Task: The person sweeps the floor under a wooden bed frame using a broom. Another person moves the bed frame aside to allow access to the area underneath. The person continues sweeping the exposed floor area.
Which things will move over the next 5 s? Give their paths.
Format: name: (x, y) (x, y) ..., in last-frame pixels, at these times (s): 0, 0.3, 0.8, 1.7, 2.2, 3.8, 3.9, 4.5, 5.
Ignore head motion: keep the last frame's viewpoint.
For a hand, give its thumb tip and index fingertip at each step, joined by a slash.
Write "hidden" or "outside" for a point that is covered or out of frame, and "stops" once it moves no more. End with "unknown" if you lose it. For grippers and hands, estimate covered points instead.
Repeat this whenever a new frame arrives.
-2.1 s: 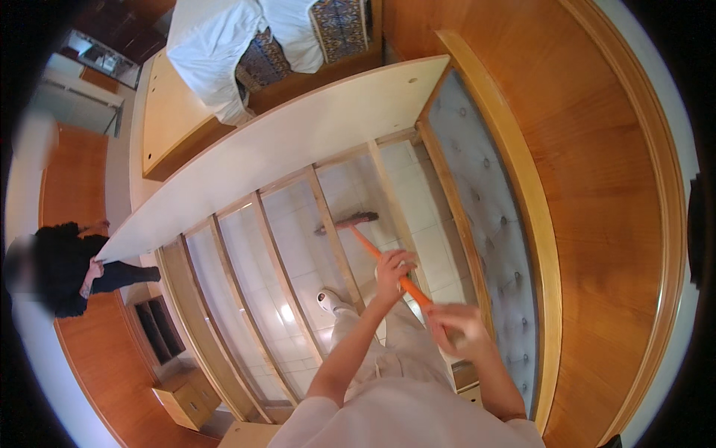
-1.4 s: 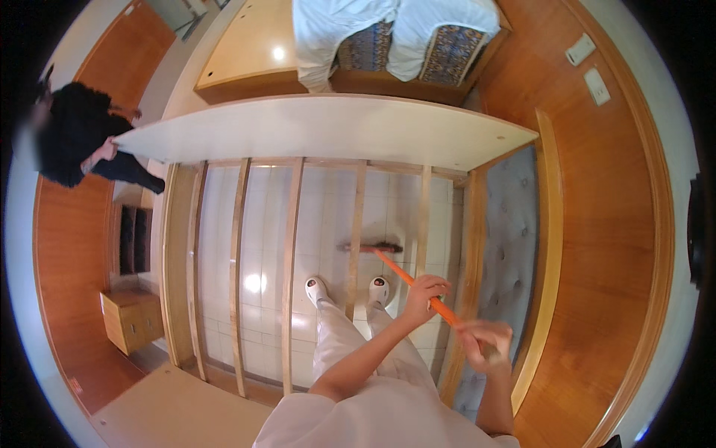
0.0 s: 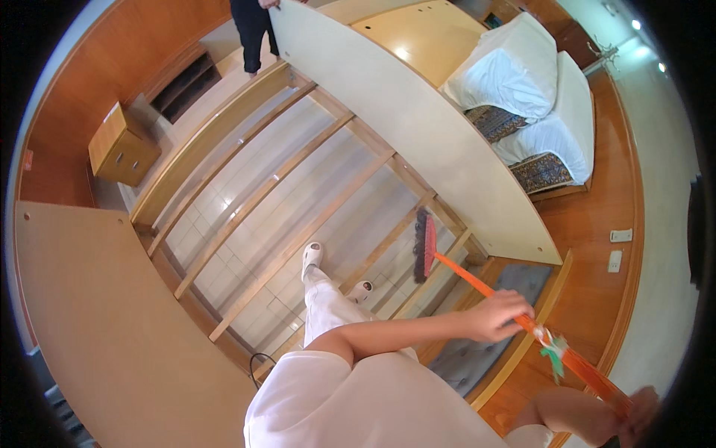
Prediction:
broom with orange handle: (479, 284) (431, 253) (365, 241) (408, 220) (402, 218) (286, 214) (222, 225) (230, 257) (346, 152)
left hand: (519, 326)/(529, 313) (499, 288)/(506, 275) (401, 266)/(405, 256) (438, 258)/(446, 246) (422, 240)/(431, 231) (344, 222)/(341, 208) (309, 229)/(304, 217) (278, 256)/(262, 240) (387, 193)/(386, 179)

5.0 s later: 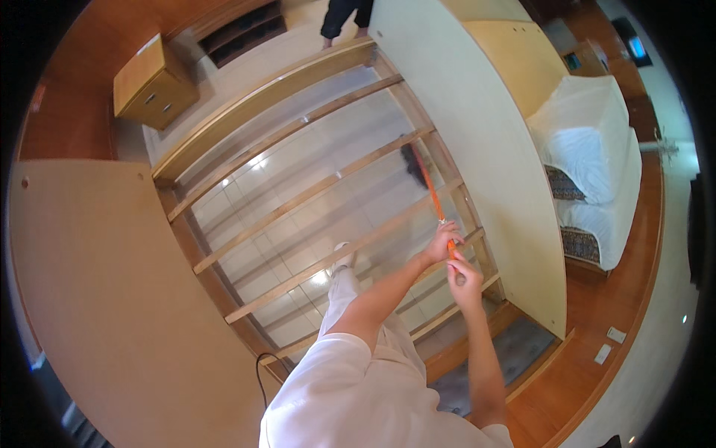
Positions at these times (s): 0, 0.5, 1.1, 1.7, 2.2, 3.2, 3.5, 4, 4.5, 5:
broom with orange handle: (436, 204) (381, 255) (428, 202) (369, 200) (365, 211) (450, 188) (463, 177) (466, 183) (461, 189) (451, 185)
left hand: (457, 251)/(461, 238) (420, 276)/(426, 268) (450, 243)/(454, 235) (415, 229)/(411, 225) (400, 230)/(398, 216) (309, 282)/(306, 269) (307, 300)/(303, 288) (309, 297)/(306, 283) (305, 278)/(290, 263) (289, 261)/(280, 244)
right hand: (452, 267)/(451, 262) (451, 289)/(448, 285) (449, 253)/(448, 249) (400, 238)/(397, 240) (396, 240)/(393, 244) (479, 179)/(475, 174) (494, 170)/(491, 166) (492, 177)/(489, 173) (482, 184)/(478, 182) (479, 180)/(477, 181)

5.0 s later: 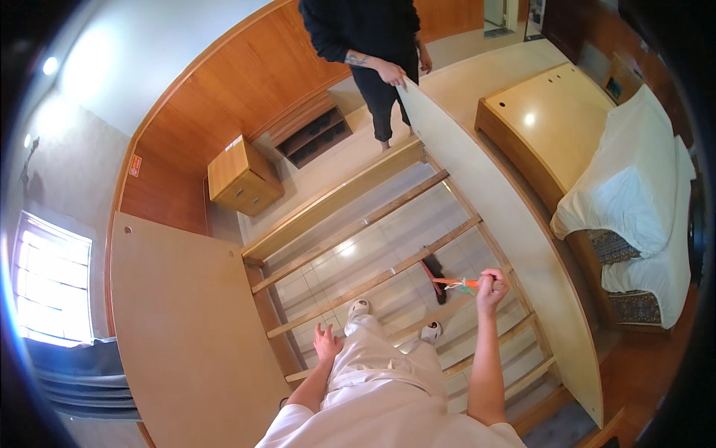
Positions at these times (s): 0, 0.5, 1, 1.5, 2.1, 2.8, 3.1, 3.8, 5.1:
broom with orange handle: (456, 282) (426, 268) (404, 261) (393, 263) (373, 243) (339, 214) (337, 213) hidden (266, 189)
left hand: (336, 339)/(331, 325) (283, 354)/(277, 348) (281, 355)/(277, 350) (275, 350)/(275, 348) (273, 381)/(272, 380) (275, 331)/(272, 325) (260, 285)/(257, 277) (219, 267)/(218, 262) (190, 244)/(190, 237)
right hand: (487, 274)/(483, 275) (496, 251)/(492, 253) (457, 235)/(454, 241) (434, 234)/(429, 240) (389, 207)/(384, 211) (329, 195)/(329, 197) (324, 198)/(325, 199) (314, 196)/(317, 197) (273, 171)/(274, 173)

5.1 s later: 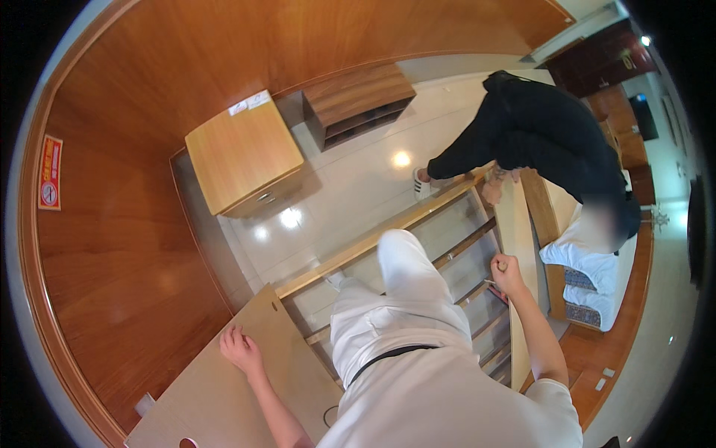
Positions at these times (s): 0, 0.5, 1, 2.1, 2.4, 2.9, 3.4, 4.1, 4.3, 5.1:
broom with orange handle: (494, 291) (560, 296) (492, 58) (404, 85) (400, 115) (389, 124) (405, 146) (443, 153) (446, 157) (435, 146)
left hand: (243, 339)/(238, 329) (237, 339)/(233, 330) (235, 338)/(234, 332) (265, 161)/(272, 154) (237, 190)/(241, 187) (238, 187)/(241, 188) (330, 138)/(333, 140) (315, 142)/(316, 144) (354, 135)/(356, 137) (362, 136)/(364, 138)
right hand: (496, 263)/(495, 265) (613, 206)/(607, 211) (601, 17)/(605, 43) (431, 96)/(425, 90) (434, 141)/(429, 135) (385, 165)/(383, 160) (379, 178)/(381, 172) (423, 149)/(423, 152) (432, 159)/(431, 160) (429, 156)/(427, 156)

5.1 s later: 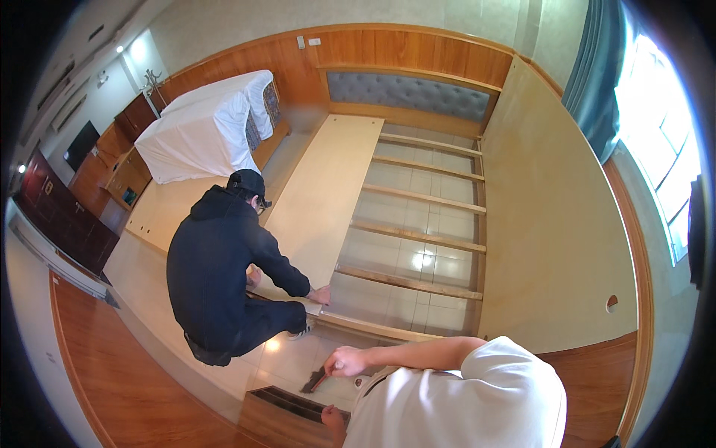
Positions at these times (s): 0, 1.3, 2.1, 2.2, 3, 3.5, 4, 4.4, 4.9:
broom with orange handle: (321, 377) (320, 357) (317, 318) (312, 317) (259, 321) (280, 316) (247, 308) (166, 278) (128, 264)
left hand: (333, 409)/(332, 407) (374, 432)/(373, 430) (327, 403)/(324, 401) (318, 398)/(316, 395) (271, 396)/(275, 398) (258, 355)/(261, 357) (254, 381)/(256, 378) (248, 395)/(250, 395) (206, 384)/(208, 382)
right hand: (333, 376)/(333, 375) (331, 339)/(331, 343) (338, 292)/(333, 286) (333, 293)/(330, 289) (275, 293)/(274, 294) (299, 296)/(296, 296) (255, 301)/(249, 301) (177, 277)/(169, 277) (135, 267)/(130, 268)

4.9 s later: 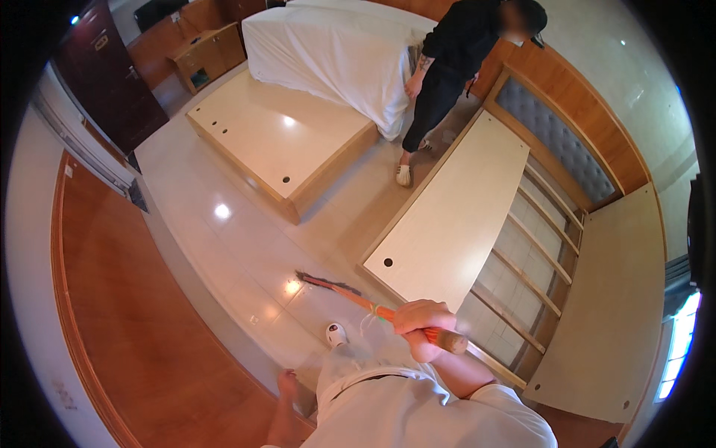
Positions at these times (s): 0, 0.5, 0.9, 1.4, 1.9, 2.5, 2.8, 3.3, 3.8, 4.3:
broom with orange handle: (366, 304) (387, 224) (422, 176) (399, 174) (397, 184) (395, 168) (404, 144) (420, 95) (417, 85) (417, 62)
left hand: (289, 374)/(291, 371) (273, 314)/(276, 312) (262, 306)/(263, 305) (222, 225)/(224, 226) (229, 178)/(230, 179) (275, 169)/(278, 168) (360, 154)/(364, 155) (352, 138)/(355, 140) (364, 141)/(365, 145) (363, 157)/(387, 155)
right hand: (403, 323)/(404, 330) (478, 228)/(481, 223) (519, 186)/(526, 185) (429, 184)/(429, 182) (437, 200)/(438, 197) (431, 184)/(432, 181) (435, 152)/(434, 148) (440, 106)/(435, 102) (434, 91)/(430, 87) (395, 56)/(391, 49)

